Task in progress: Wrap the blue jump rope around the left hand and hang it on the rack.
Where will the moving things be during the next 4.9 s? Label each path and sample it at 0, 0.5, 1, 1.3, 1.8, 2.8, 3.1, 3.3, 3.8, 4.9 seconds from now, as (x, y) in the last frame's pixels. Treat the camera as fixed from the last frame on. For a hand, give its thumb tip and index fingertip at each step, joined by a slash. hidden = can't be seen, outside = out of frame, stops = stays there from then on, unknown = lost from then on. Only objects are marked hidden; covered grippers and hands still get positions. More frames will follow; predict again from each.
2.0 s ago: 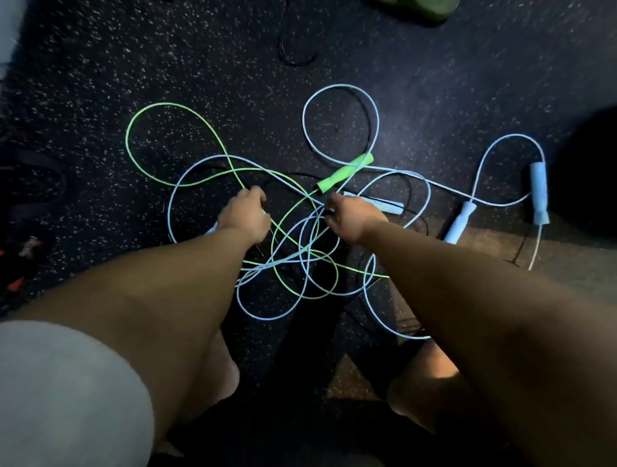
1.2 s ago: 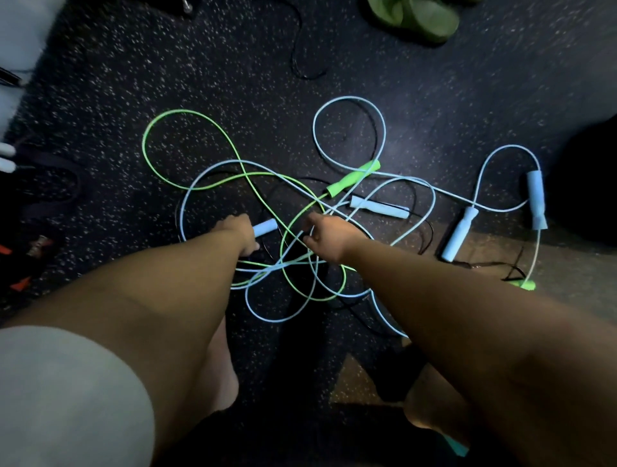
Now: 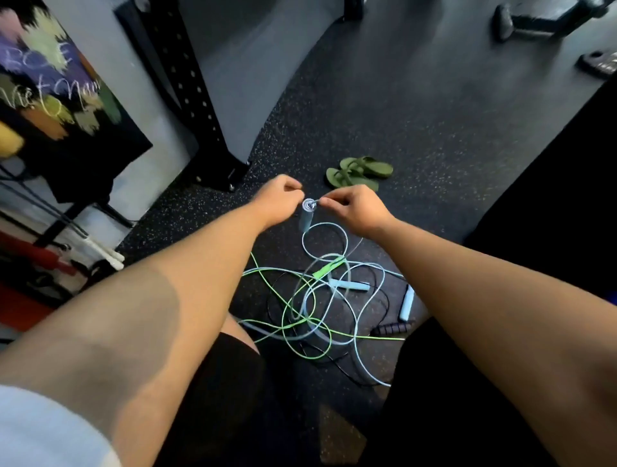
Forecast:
blue jump rope: (320, 217) (347, 189) (335, 172) (321, 178) (322, 178) (300, 204) (312, 214) (317, 205) (320, 186) (318, 206)
left hand: (302, 195)/(304, 194) (295, 182)/(312, 188) (307, 167)/(306, 174) (318, 168)/(318, 188) (316, 176)/(323, 191) (285, 140)/(318, 185) (320, 153)/(339, 224) (318, 146)/(336, 214) (276, 121)/(341, 174) (309, 140)/(339, 212)
right hand: (320, 202)/(320, 207) (342, 191)/(350, 193) (338, 173)/(346, 185) (327, 178)/(337, 190) (330, 181)/(339, 199) (307, 208)/(312, 209) (324, 198)/(335, 193) (331, 191)/(338, 188) (334, 197)/(336, 205) (335, 188)/(339, 187)

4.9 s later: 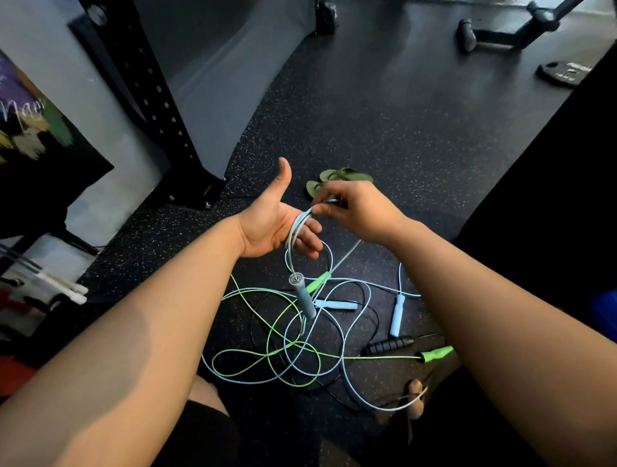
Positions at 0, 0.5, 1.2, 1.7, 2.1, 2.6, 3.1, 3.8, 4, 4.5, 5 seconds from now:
blue jump rope: (297, 229) (284, 193) (292, 233) (293, 208) (276, 191) (290, 214) (297, 217) (276, 208) (289, 226) (305, 217) (279, 189)
left hand: (282, 160)/(320, 236) (206, 136)/(301, 164) (286, 169)/(321, 244) (240, 139)/(309, 200) (201, 136)/(299, 157) (270, 164)/(320, 219) (249, 146)/(310, 216) (254, 153)/(294, 199) (280, 164)/(315, 239) (265, 146)/(316, 217) (207, 134)/(286, 163)
right hand: (314, 208)/(318, 207) (306, 236)/(308, 246) (301, 215)/(309, 220) (318, 203)/(322, 227) (306, 262)/(307, 272) (307, 221)/(310, 224) (320, 203)/(334, 231) (297, 234)/(297, 244) (301, 220)/(315, 226) (326, 199)/(342, 221) (308, 254)/(307, 264)

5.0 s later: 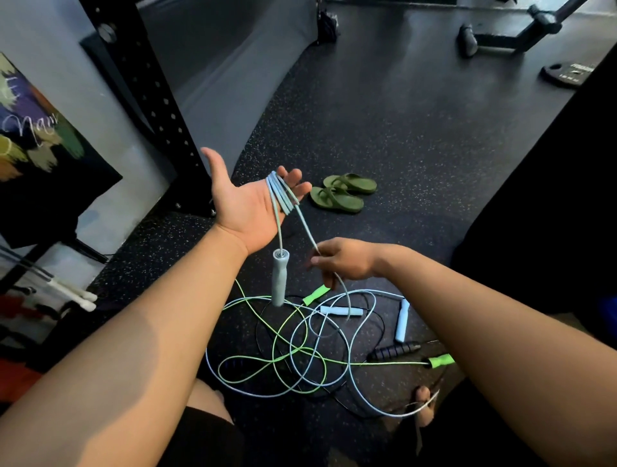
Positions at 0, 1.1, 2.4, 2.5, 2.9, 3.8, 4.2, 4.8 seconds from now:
blue jump rope: (281, 196) (304, 217) (307, 238) (310, 228) (291, 194) (293, 224) (311, 219) (287, 193)
left hand: (211, 145)/(288, 171) (245, 149)/(307, 207) (295, 165)/(321, 242) (276, 154)/(318, 228) (214, 141)/(296, 181) (276, 160)/(314, 229) (262, 146)/(317, 216) (216, 140)/(296, 167)
right hand: (312, 260)/(310, 269) (323, 200)/(331, 230) (319, 212)/(336, 218) (326, 198)/(347, 215) (315, 222)/(327, 237) (313, 203)/(324, 213) (329, 194)/(344, 213) (314, 257)/(318, 271)

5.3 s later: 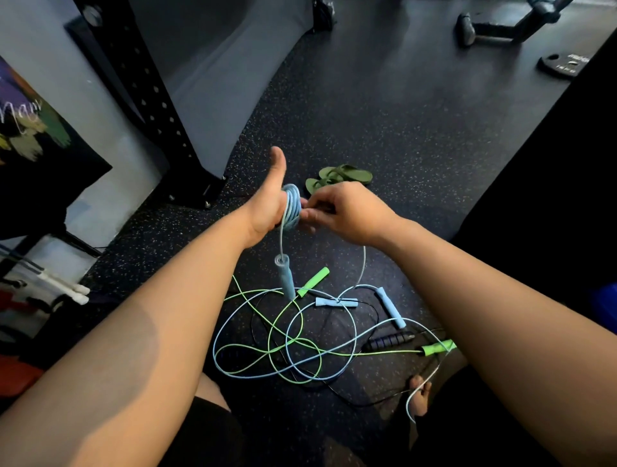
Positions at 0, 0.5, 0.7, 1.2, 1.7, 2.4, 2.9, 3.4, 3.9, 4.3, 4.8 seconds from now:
blue jump rope: (291, 208) (303, 225) (290, 190) (265, 190) (284, 237) (286, 203) (253, 176) (282, 211) (292, 221) (268, 180) (261, 199)
left hand: (279, 146)/(315, 220) (265, 140)/(303, 221) (213, 125)/(286, 178) (220, 135)/(282, 174) (295, 167)/(300, 247) (210, 134)/(290, 196) (177, 125)/(263, 148) (282, 162)/(308, 224) (241, 138)/(293, 220) (180, 119)/(274, 159) (238, 144)/(278, 191)
right hand: (302, 214)/(309, 217) (318, 193)/(336, 212) (311, 213)/(322, 234) (297, 230)/(304, 240) (297, 234)/(310, 226) (306, 192)/(305, 216) (302, 248)/(295, 251) (289, 218)/(295, 225) (310, 191)/(324, 210) (300, 244)/(304, 249) (289, 239)/(296, 248)

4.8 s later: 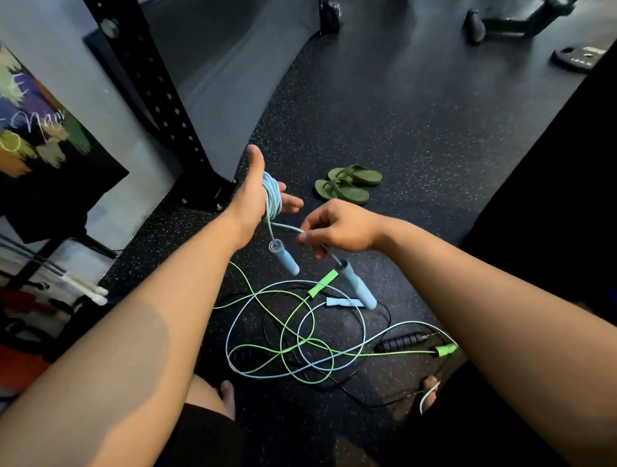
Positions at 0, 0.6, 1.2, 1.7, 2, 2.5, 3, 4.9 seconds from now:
blue jump rope: (273, 200) (294, 244) (291, 217) (240, 211) (140, 264) (37, 348) (16, 349) (32, 314)
left hand: (251, 147)/(289, 192) (284, 164)/(301, 247) (244, 141)/(284, 213) (217, 137)/(238, 196) (106, 252)/(134, 240) outside outside outside
right hand: (302, 238)/(308, 247) (306, 217)/(321, 217) (287, 205)/(283, 212) (243, 200)/(246, 213) (143, 253)/(134, 253) (10, 343)/(2, 353) outside (36, 306)/(42, 309)

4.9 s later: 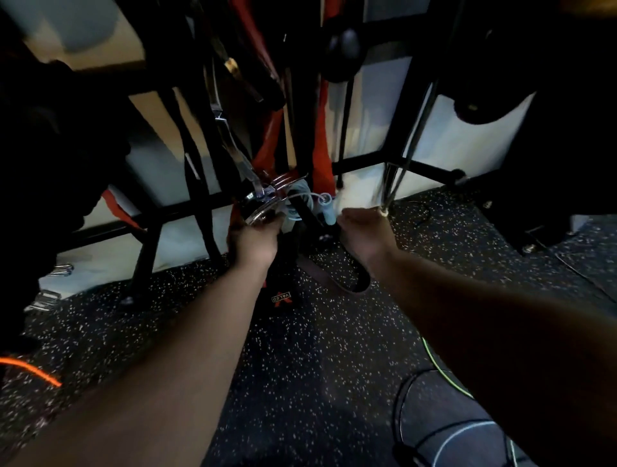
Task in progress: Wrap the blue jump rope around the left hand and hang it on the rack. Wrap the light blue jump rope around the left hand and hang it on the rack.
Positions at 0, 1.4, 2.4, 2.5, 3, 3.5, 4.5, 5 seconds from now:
light blue jump rope: (468, 431) (468, 431) outside outside outside outside outside outside
left hand: (285, 217)/(275, 223) outside outside outside outside unknown
right hand: (340, 223)/(338, 227) outside outside outside outside unknown

